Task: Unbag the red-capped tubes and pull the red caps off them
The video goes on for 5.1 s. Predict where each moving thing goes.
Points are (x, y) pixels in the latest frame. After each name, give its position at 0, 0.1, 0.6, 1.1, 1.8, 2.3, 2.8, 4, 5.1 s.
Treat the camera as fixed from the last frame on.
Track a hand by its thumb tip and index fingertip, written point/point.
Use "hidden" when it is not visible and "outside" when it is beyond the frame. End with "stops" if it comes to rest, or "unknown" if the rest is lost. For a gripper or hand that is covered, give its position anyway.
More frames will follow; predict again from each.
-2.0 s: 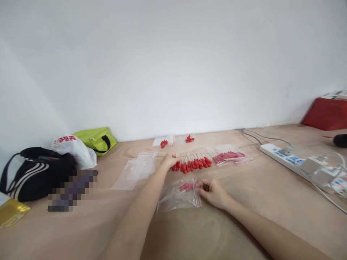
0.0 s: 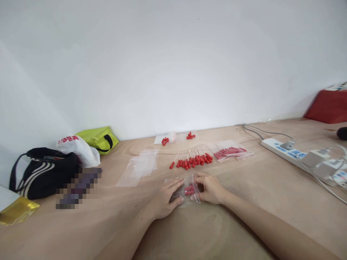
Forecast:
clear zip bag: (183, 191) (183, 192) (184, 192) (180, 197) (139, 171) (142, 172) stops
clear zip bag: (232, 150) (232, 150) (232, 150) (232, 150) (232, 150) (232, 150) (232, 151) (197, 185) (201, 188)
bunch of red-capped tubes: (187, 191) (188, 191) (200, 184) (209, 154) (191, 158) (191, 159) (191, 159) hidden hidden
bunch of red-capped tubes: (230, 152) (230, 152) (230, 152) (230, 152) (230, 152) hidden hidden (196, 187) (196, 191)
left hand: (183, 199)/(185, 182) (183, 199)/(184, 182) (183, 199)/(181, 181) (171, 187)/(171, 184) (134, 172)/(131, 169) (139, 174)/(137, 169) (145, 172)/(143, 167) (189, 181)/(186, 187) (190, 184)/(184, 190)
right hand: (193, 199)/(195, 190) (193, 196)/(197, 191) (202, 190)/(203, 184) (217, 152)/(213, 149) (191, 164)/(184, 162) (214, 156)/(212, 151) (232, 154)/(230, 156) (198, 178)/(196, 181) (189, 183)/(190, 185)

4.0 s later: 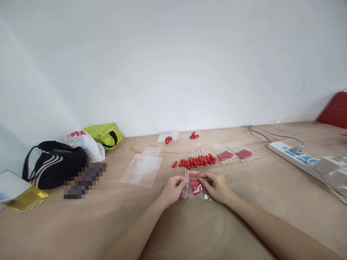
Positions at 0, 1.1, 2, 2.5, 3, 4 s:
clear zip bag: (200, 185) (203, 189) (204, 189) (204, 191) (205, 197) (199, 188)
bunch of red-capped tubes: (198, 187) (198, 191) (199, 192) (198, 194) (200, 197) (197, 189)
left hand: (191, 181)/(188, 186) (192, 184)/(186, 189) (190, 186)/(187, 192) (190, 187)/(187, 192) (185, 188)/(185, 189) (188, 197)/(186, 180)
right hand: (201, 178)/(198, 181) (190, 183)/(192, 185) (191, 183)/(190, 187) (188, 187)/(191, 189) (193, 188)/(194, 191) (208, 190)/(203, 180)

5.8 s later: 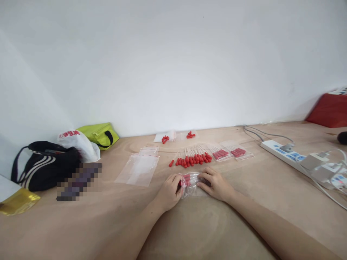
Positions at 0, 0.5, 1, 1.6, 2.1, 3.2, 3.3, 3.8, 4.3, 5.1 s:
bunch of red-capped tubes: (188, 182) (168, 183) (167, 184) (147, 185) (168, 156) (174, 161) stops
pair of red-capped tubes: hidden (183, 178) (183, 178) (183, 178) (183, 178) (183, 178) (183, 178) (182, 178) (180, 182) (159, 193)
left hand: (182, 186)/(184, 185) (160, 186)/(163, 184) (167, 191)/(168, 176) (150, 192)/(144, 196) (171, 159)/(169, 163) (170, 160)/(169, 163) (172, 171)/(170, 172) (179, 182)/(178, 178) (175, 187)/(172, 184) (152, 207)/(151, 202)

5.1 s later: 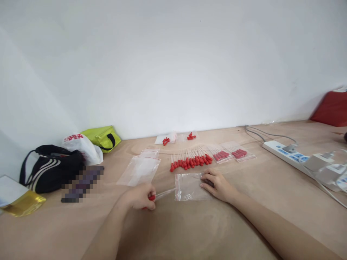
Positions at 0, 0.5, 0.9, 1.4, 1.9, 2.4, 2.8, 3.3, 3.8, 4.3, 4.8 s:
clear zip bag: (192, 187) (193, 187) (194, 187) (194, 187) (194, 188) (193, 189) (188, 203) (141, 170) (143, 170) (139, 173) (139, 173)
clear zip bag: (220, 153) (220, 153) (220, 153) (220, 153) (220, 153) (220, 153) (220, 153) (220, 153) (220, 153) (226, 153) (190, 198)
pair of red-capped tubes: (159, 195) (166, 163) (166, 164) (165, 163) (168, 164) stops
bunch of red-capped tubes: (223, 153) (223, 153) (223, 153) (223, 153) (223, 153) (223, 153) (223, 153) (223, 153) (222, 152) (229, 151) (189, 189)
bunch of red-capped tubes: (217, 155) (217, 155) (217, 155) (217, 155) (217, 155) (217, 155) (217, 155) (217, 155) (217, 155) (228, 157) (192, 204)
left hand: (153, 209)/(152, 204) (175, 161)/(168, 165) (168, 161)/(166, 168) (167, 160)/(168, 163) (165, 161)/(164, 154) (187, 201)/(192, 187) (183, 199)/(179, 187) (132, 174)/(128, 173) (143, 175)/(140, 170) (153, 177)/(152, 173) (175, 189)/(177, 183)
right hand: (202, 185)/(201, 183) (202, 185)/(201, 183) (203, 185)/(201, 183) (203, 185)/(201, 183) (203, 185)/(201, 183) (201, 188)/(200, 183) (200, 205)/(194, 190) (210, 171)/(208, 171) (215, 160)/(219, 157) (241, 148)/(237, 149) (194, 174)/(197, 182)

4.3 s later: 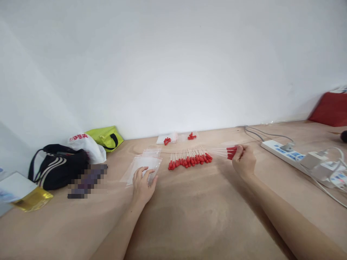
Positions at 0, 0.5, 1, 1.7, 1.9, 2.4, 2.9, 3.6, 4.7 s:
clear zip bag: (225, 152) (190, 193) (185, 194) (185, 196) (184, 195) (182, 195) (182, 199) (184, 194) (184, 190)
bunch of red-capped tubes: (228, 149) (189, 185) (188, 190) (188, 191) (187, 190) (184, 188) (186, 193) (184, 186) (188, 184)
bunch of red-capped tubes: (227, 155) (192, 199) (190, 200) (187, 200) (188, 199) (184, 197) (185, 199) (187, 197) (188, 190)
left hand: (155, 175)/(153, 171) (176, 186)/(178, 179) (189, 197)/(192, 184) (193, 185)/(195, 188) (191, 182)/(194, 187) (188, 180)/(191, 185) (192, 188)/(189, 191) (185, 207)/(186, 181) (183, 193)/(188, 180)
right hand: (239, 146)/(236, 148) (194, 172)/(197, 180) (194, 190)/(197, 181) (193, 187)/(198, 180) (194, 185)/(198, 182) (195, 188)/(193, 190) (193, 191)/(197, 195) (201, 190)/(192, 190) (194, 193)/(191, 188)

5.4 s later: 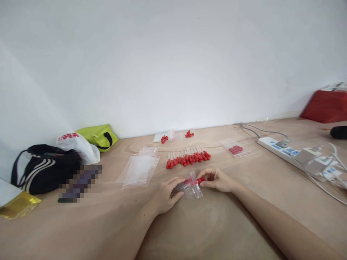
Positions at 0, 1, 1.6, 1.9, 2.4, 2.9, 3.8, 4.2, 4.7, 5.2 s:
clear zip bag: (187, 188) (185, 188) (186, 183) (184, 185) (185, 188) (188, 188) (181, 187) (161, 167) (144, 168) (143, 168)
clear zip bag: (235, 148) (235, 148) (235, 148) (235, 148) (235, 148) (235, 148) (235, 148) (235, 148) (235, 148) (245, 147)
bunch of red-capped tubes: (195, 182) (210, 152) stops
bunch of red-capped tubes: (188, 186) (186, 184) (186, 181) (187, 182) (193, 185) (206, 173) (212, 152) (213, 153) stops
left hand: (182, 193)/(187, 181) (180, 192)/(184, 181) (182, 188)/(184, 177) (182, 191)/(185, 177) (182, 199)/(186, 179) (182, 199)/(186, 180) (170, 180)/(167, 183) (150, 168)/(148, 170) (140, 171)/(138, 164) (147, 171)/(145, 164)
right hand: (200, 186)/(198, 182) (211, 155)/(213, 155) (205, 168)/(205, 170) (193, 184)/(191, 175) (199, 189)/(199, 184) (207, 177)/(207, 173) (208, 155)/(209, 151) (213, 152)/(215, 149) (238, 149)/(249, 150) (254, 143)/(250, 146)

